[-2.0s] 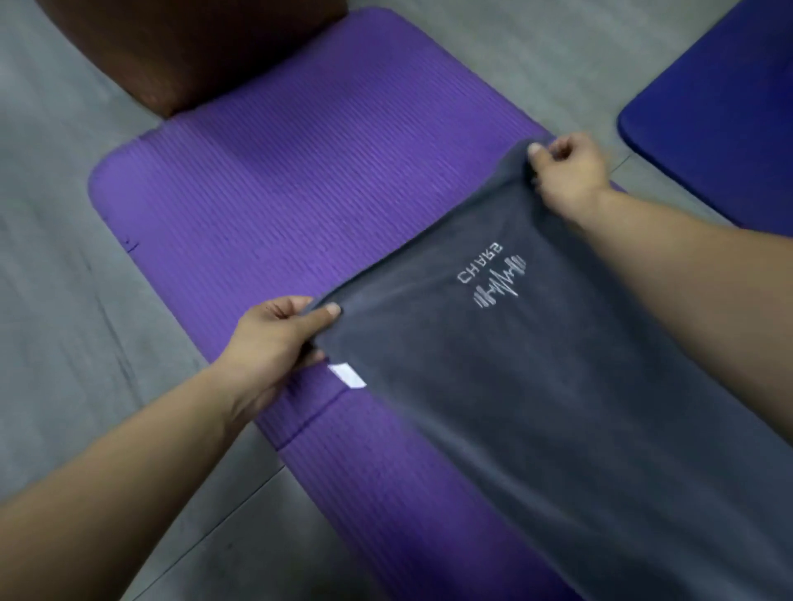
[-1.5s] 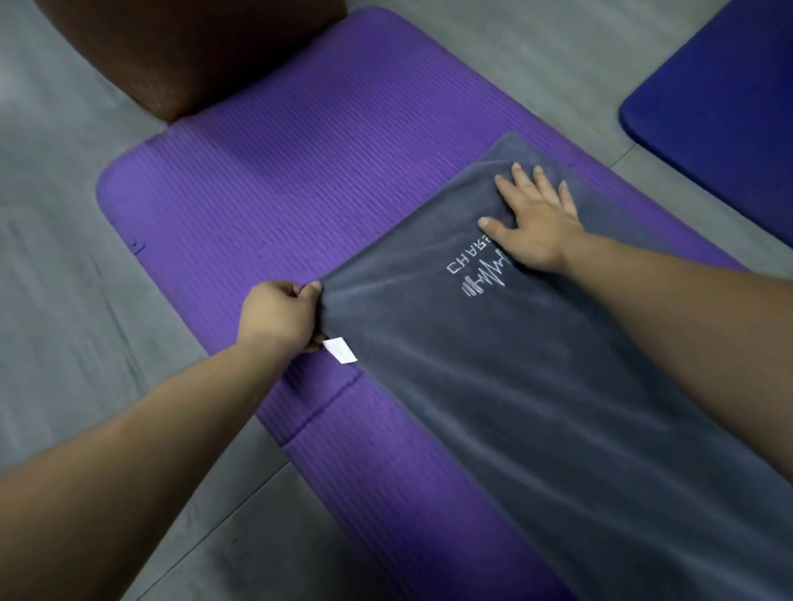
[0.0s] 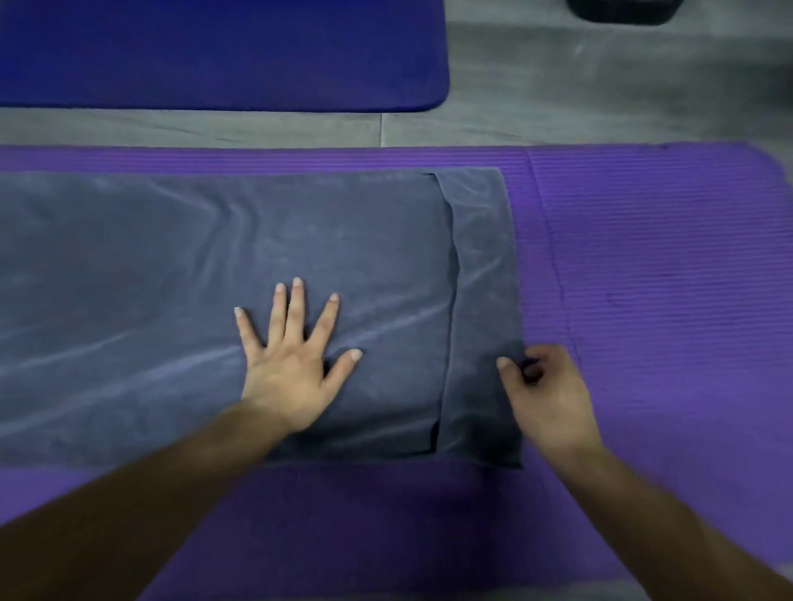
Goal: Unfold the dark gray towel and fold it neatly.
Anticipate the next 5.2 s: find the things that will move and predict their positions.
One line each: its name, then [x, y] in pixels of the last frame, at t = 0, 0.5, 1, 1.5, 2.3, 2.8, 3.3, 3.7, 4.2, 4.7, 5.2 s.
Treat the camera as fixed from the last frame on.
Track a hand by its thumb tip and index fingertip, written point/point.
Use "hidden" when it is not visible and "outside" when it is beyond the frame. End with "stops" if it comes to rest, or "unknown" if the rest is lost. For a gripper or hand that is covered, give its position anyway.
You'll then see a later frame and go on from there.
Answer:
dark gray towel: [186, 310] [190, 305] [192, 309] [268, 311] [268, 311] [222, 312] [170, 322] [144, 321] [266, 317] [342, 316] [362, 317]
left hand: [355, 350]/[332, 302] [409, 353]/[383, 298] [405, 360]/[376, 306] [172, 330]/[157, 300] outside outside outside outside [77, 383]/[92, 404] [489, 394]/[487, 423] [556, 430]/[530, 459]
right hand: [501, 362]/[525, 359] [522, 381]/[535, 392] [522, 398]/[544, 393] [297, 349]/[312, 339] outside outside outside outside [175, 105]/[182, 96] [484, 144]/[480, 120] [504, 181]/[508, 164]

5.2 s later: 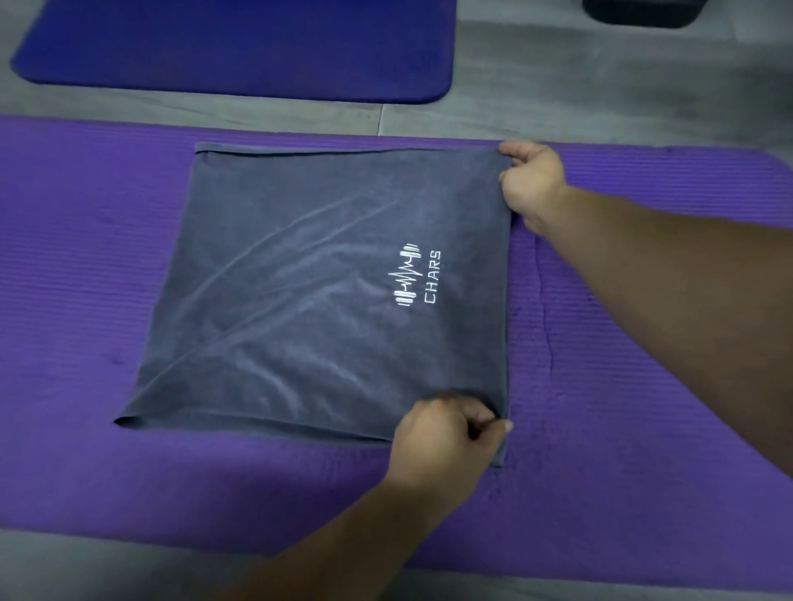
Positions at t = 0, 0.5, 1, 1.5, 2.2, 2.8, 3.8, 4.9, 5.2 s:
dark gray towel: [335, 291] [331, 288] [326, 319] [292, 306] [291, 300] [273, 305] [200, 299] [373, 309] [382, 305]
left hand: [507, 416]/[479, 443] [389, 312]/[382, 337] [131, 358]/[119, 398] [137, 399]/[118, 413] [119, 436]/[106, 442] [97, 441]/[92, 445] [81, 414]/[79, 412] [449, 434]/[418, 459] [372, 313]/[354, 319]
right hand: [492, 173]/[500, 157] [476, 185]/[475, 170] [202, 167]/[203, 152] [205, 154]/[217, 155] [191, 125]/[220, 126] [168, 145]/[174, 134] [185, 111]/[170, 105] [469, 178]/[457, 176] [453, 211]/[466, 180]

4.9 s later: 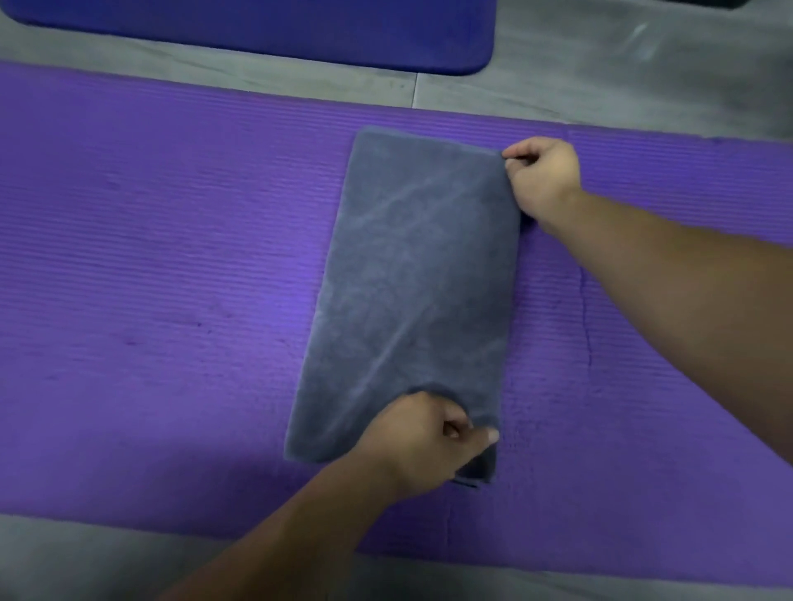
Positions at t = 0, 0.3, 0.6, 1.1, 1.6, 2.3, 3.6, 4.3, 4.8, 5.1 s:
dark gray towel: [415, 297] [423, 293] [416, 300] [416, 302] [397, 292] [427, 288] [444, 281] stops
left hand: [493, 430]/[458, 454] [413, 301]/[392, 306] [361, 265]/[325, 255] [375, 237]/[340, 245] [316, 253]/[302, 272] [305, 231]/[258, 222] [393, 276]/[382, 230] [399, 334]/[396, 269] [371, 375]/[372, 347] [370, 381]/[368, 348]
right hand: [512, 160]/[499, 157] [494, 195]/[508, 162] [501, 267]/[527, 260] [469, 331]/[481, 333] [469, 263]/[485, 269] [551, 290]/[552, 295] [399, 280]/[400, 234] [505, 339]/[506, 292] [492, 392]/[506, 365] [503, 377]/[509, 364]

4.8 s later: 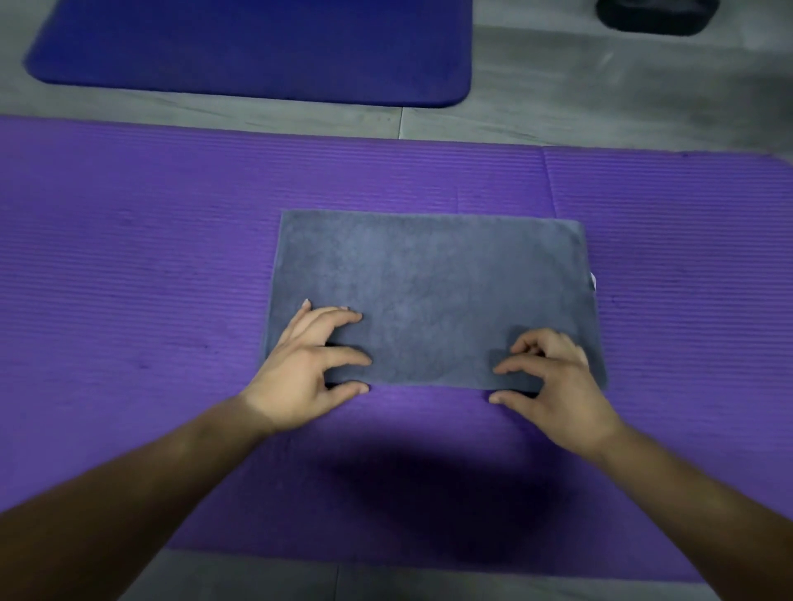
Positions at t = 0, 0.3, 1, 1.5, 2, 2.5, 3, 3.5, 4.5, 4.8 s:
dark gray towel: [434, 297] [433, 299] [432, 275] [437, 252] [439, 255] [439, 255] [439, 255] [439, 255] [459, 241] [467, 245]
left hand: [368, 388]/[368, 362] [367, 394]/[365, 363] [349, 285]/[347, 286] [356, 210]/[355, 209] [424, 261]/[413, 220] [397, 252]/[393, 216] [364, 250]/[345, 211] [319, 243]/[286, 213] [337, 201]/[358, 212] [459, 283]/[432, 225]
right hand: [485, 400]/[497, 374] [495, 386]/[500, 373] [512, 299]/[521, 293] [492, 209]/[500, 212] [502, 217]/[499, 219] [475, 223]/[478, 200] [518, 262]/[536, 221] [407, 265]/[414, 227] [378, 245]/[376, 224] [458, 226]/[465, 186]

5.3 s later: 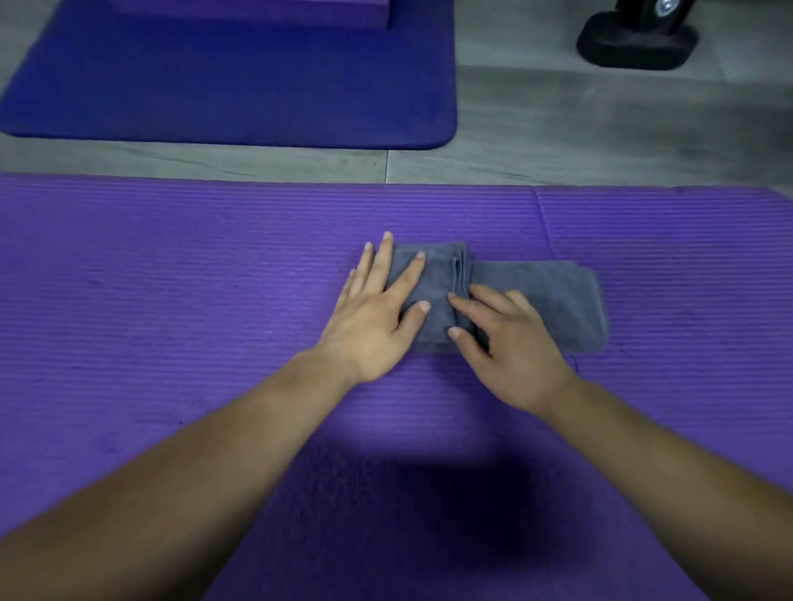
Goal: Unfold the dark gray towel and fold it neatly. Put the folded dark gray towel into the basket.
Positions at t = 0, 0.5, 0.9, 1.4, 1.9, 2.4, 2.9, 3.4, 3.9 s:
dark gray towel: [483, 291] [477, 296] [464, 296] [534, 304] [506, 348] [499, 346] [505, 339] [379, 337] hidden
left hand: [421, 304]/[417, 251] [412, 292]/[361, 259] [428, 266]/[404, 277] [518, 282]/[500, 237] [489, 345]/[460, 372] [489, 300]/[451, 307] [501, 295]/[469, 334] [298, 295]/[274, 336] unknown
right hand: [453, 328]/[452, 299] [452, 336]/[461, 284] [460, 287]/[438, 292] [563, 317]/[563, 310] [543, 295]/[543, 304] [530, 293]/[537, 287] [550, 304]/[535, 325] [386, 298]/[393, 309] unknown

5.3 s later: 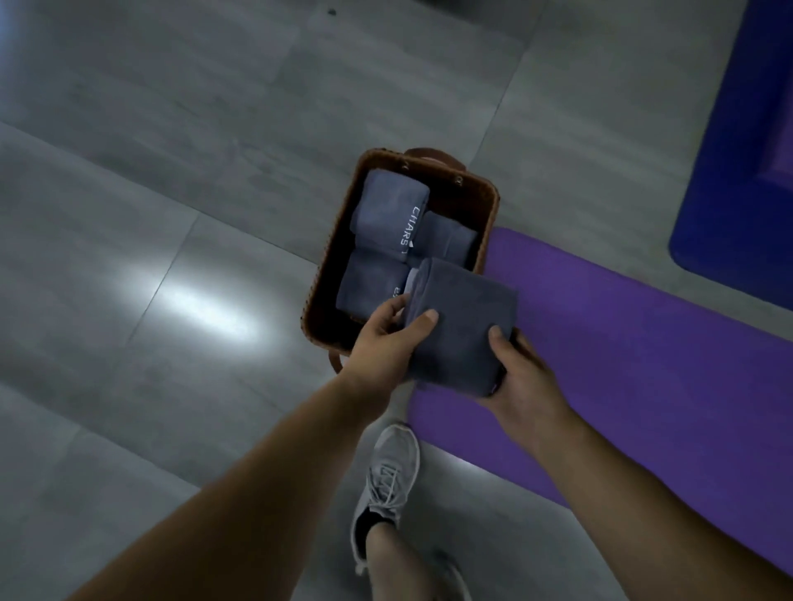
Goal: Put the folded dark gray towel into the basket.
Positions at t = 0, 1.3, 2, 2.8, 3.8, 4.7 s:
dark gray towel: [461, 326] [450, 237] [450, 226] [449, 222] [449, 222] [452, 228]
left hand: [436, 318]/[426, 305] [440, 238]/[423, 248] [443, 235]/[437, 256] [439, 234]/[427, 254] [438, 235]/[434, 247] [438, 247]/[430, 263]
right hand: [489, 327]/[480, 312] [473, 249]/[483, 231] [446, 241]/[475, 202] [444, 244]/[474, 205] [450, 245]/[470, 212] [455, 260]/[468, 236]

